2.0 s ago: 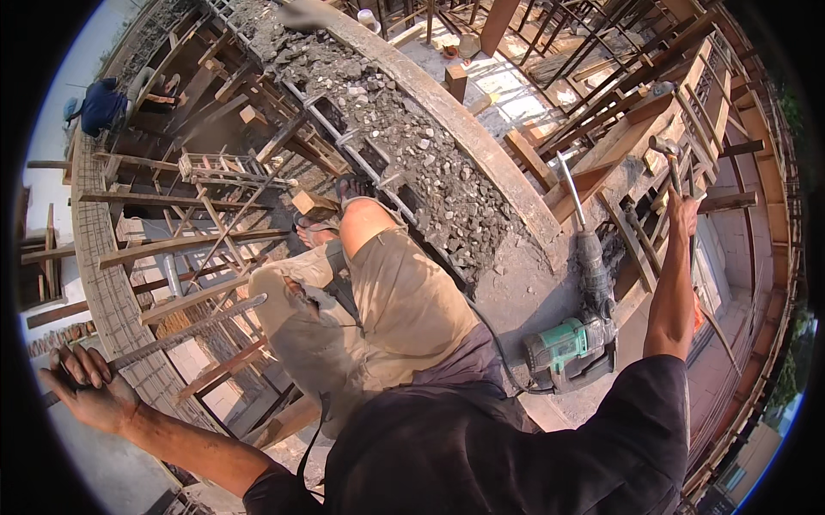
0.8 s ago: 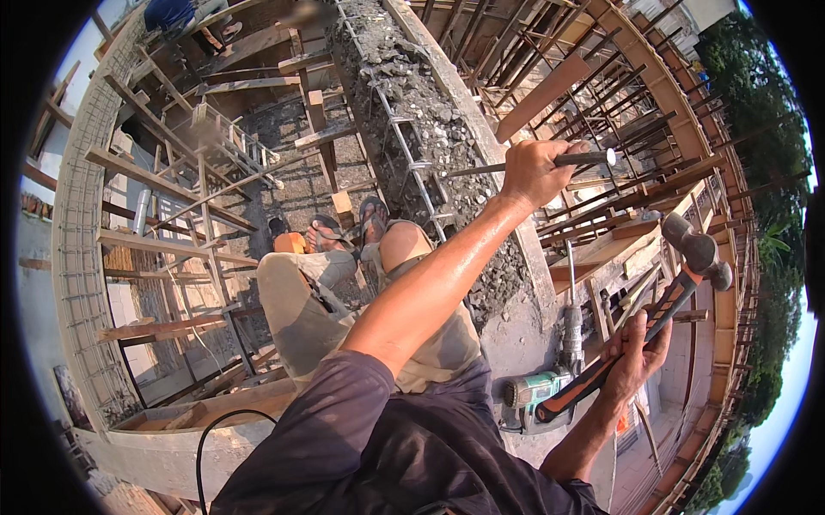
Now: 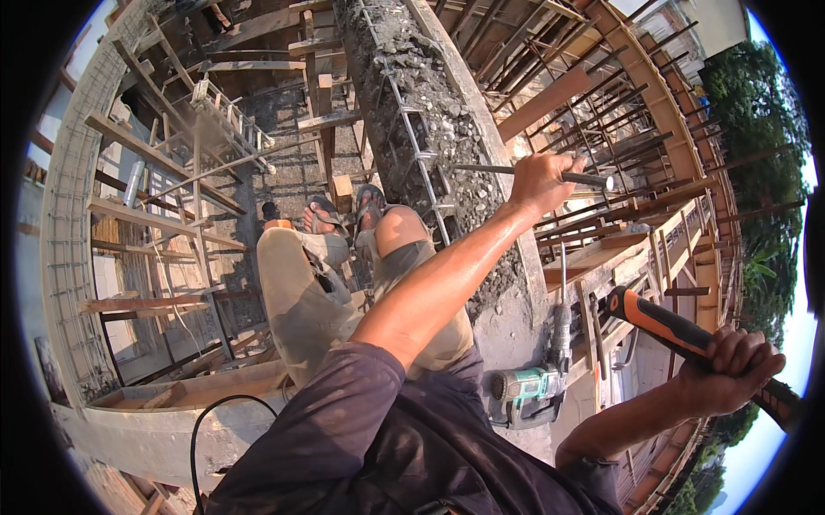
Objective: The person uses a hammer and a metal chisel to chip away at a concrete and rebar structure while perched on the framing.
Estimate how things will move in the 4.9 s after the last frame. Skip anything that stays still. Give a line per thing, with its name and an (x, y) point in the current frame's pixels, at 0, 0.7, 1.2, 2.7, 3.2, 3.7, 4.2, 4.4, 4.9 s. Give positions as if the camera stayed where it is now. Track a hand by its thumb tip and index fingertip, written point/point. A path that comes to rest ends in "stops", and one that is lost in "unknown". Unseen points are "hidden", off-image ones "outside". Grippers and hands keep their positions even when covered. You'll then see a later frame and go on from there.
ball-peen hammer with orange and black handle: (735, 364) (681, 332) hidden (608, 309) (691, 352) (601, 346) (611, 339) (604, 337) (627, 318)
long steel chisel rod: (528, 173) (531, 169) (527, 169) (532, 173) (534, 178) (521, 196) (505, 231) (533, 147) (557, 188)
left hand: (588, 166)/(567, 183) (585, 168)/(575, 176) (573, 180)/(569, 178) (569, 191)/(558, 183) (577, 200)/(576, 186) (575, 210)/(542, 222) (552, 249)/(524, 257) (588, 138)/(568, 159) (613, 197)/(584, 203)
right hand: (770, 351)/(740, 362) (710, 308)/(685, 331) unknown

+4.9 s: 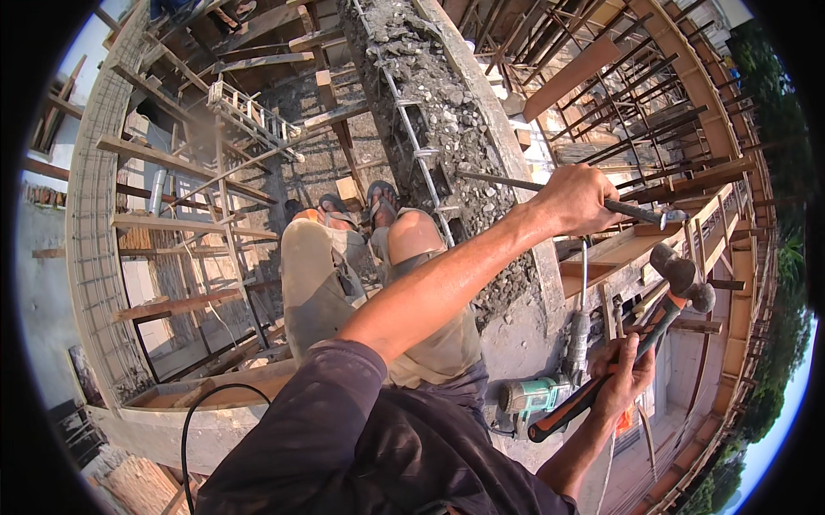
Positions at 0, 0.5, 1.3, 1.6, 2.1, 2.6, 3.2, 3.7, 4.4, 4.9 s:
ball-peen hammer with orange and black handle: (634, 354) (634, 353) (673, 421) (684, 451) (735, 480) (700, 455) (678, 415) (612, 381) (622, 380) (626, 355)
long steel chisel rod: (562, 194) (552, 195) (546, 206) (541, 204) (541, 204) (539, 200) (541, 198) stops
left hand: (631, 206)/(595, 211) (613, 200)/(586, 205) (606, 213)/(578, 221) (604, 217)/(584, 226) (599, 214)/(582, 222) (596, 211)/(578, 215) (587, 217)/(580, 215) stops
right hand: (637, 336)/(632, 330) (644, 332)/(627, 355) (679, 396)/(661, 417) (713, 437)/(682, 451) unknown

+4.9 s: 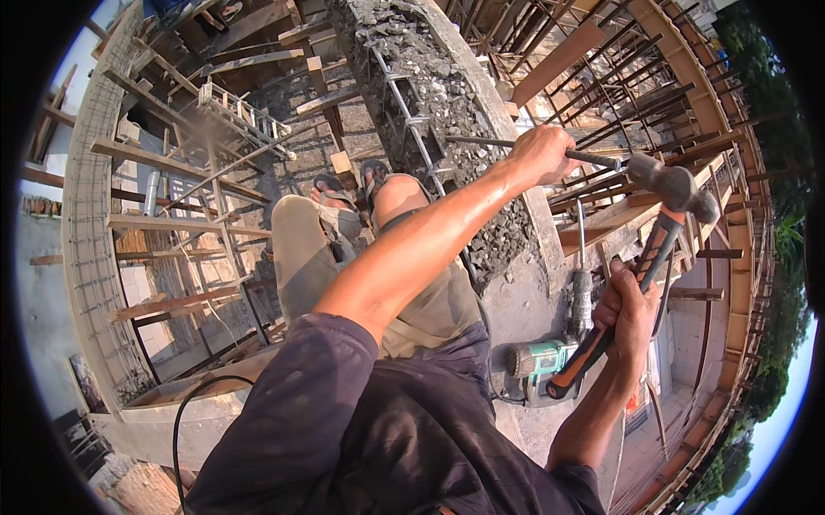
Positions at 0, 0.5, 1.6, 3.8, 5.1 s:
ball-peen hammer with orange and black handle: (634, 283) hidden (738, 362) (782, 345) (784, 362)
left hand: (576, 163)/(565, 161) (575, 165)/(566, 164) (562, 159)/(548, 159) (561, 167)/(551, 154) (553, 158)/(545, 150)

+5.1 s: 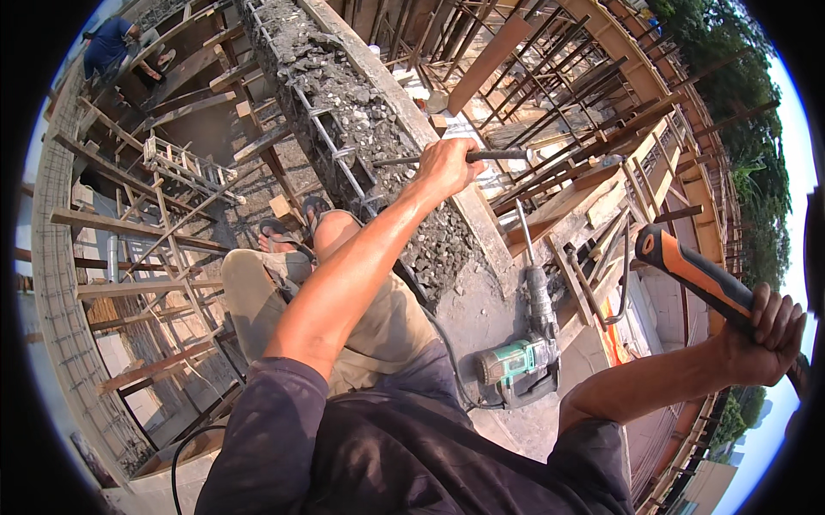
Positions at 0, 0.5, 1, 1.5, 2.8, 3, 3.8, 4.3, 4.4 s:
ball-peen hammer with orange and black handle: (763, 324) (672, 299) (556, 279) (674, 283) (645, 287) (691, 302) (592, 278) (546, 293) (552, 290)
left hand: (485, 167)/(476, 160) (491, 172)/(480, 161) (484, 168)/(475, 149) (481, 172)/(474, 154) (514, 160)/(510, 152) (510, 154)/(508, 152) (316, 190)/(293, 167) (311, 242)/(300, 221) (311, 244)/(301, 223)
right hand: (797, 317)/(775, 344) (671, 267)/(667, 289) (543, 257)/(556, 282) (697, 248)/(679, 281) (644, 266)/(634, 280) (720, 271)/(701, 306) (590, 255)/(597, 280) (535, 261)/(554, 284) (542, 264)/(559, 288)

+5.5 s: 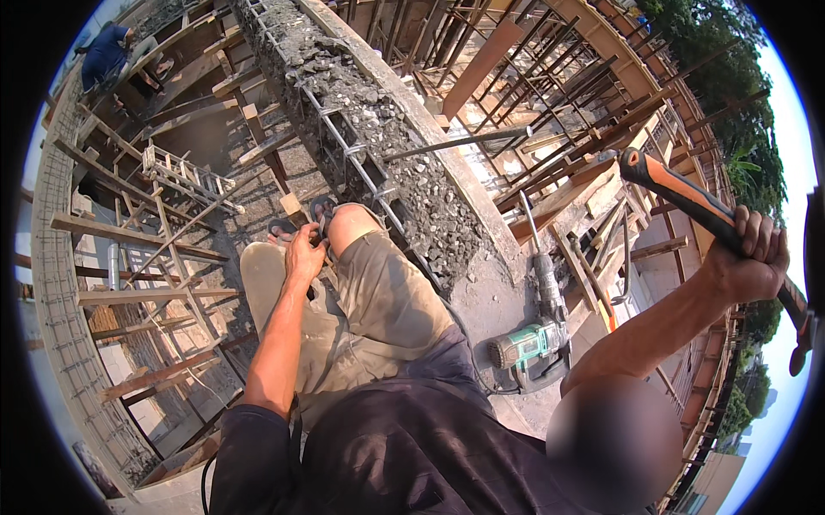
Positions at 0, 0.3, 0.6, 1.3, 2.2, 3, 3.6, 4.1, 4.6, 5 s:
ball-peen hammer with orange and black handle: (748, 247) (562, 263) (750, 272) (748, 251) (632, 225) (549, 226) (720, 216) (674, 251) (543, 228) (754, 225)
right hand: (769, 227)/(755, 257) (554, 231)/(567, 251) (775, 254)/(761, 282) (776, 224)/(765, 255) (633, 196)/(629, 221) (568, 203)/(576, 228) (732, 192)/(723, 221) (684, 202)/(680, 235) (526, 207)/(541, 226) (774, 205)/(765, 231)

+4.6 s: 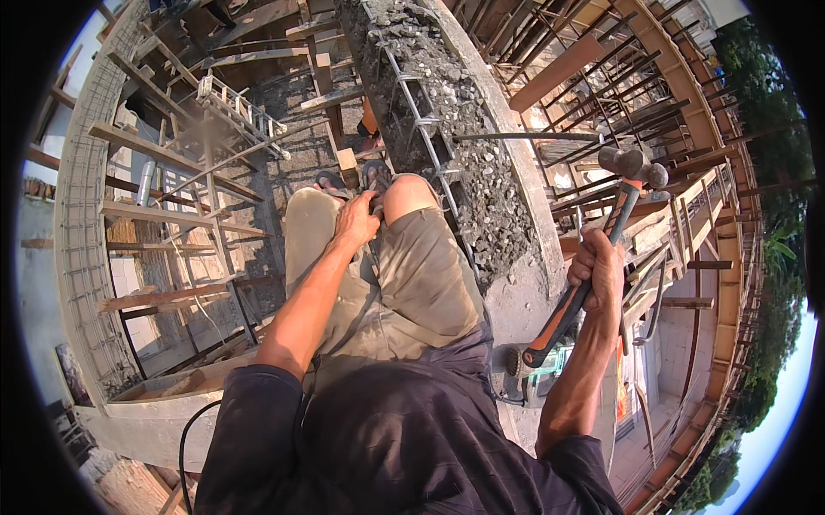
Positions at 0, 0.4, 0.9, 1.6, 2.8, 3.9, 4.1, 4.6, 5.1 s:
ball-peen hammer with orange and black handle: (601, 251) (786, 306) (642, 269) (620, 263) (626, 239) (655, 264) (762, 289) (629, 266) (572, 245)
right hand: (590, 226)/(599, 248) (807, 293)/(794, 315) (645, 231)/(648, 262) (620, 232)/(626, 258) (629, 217)/(632, 238) (664, 232)/(662, 254) (796, 272)/(781, 296) (631, 235)/(635, 259) (575, 218)/(583, 241)

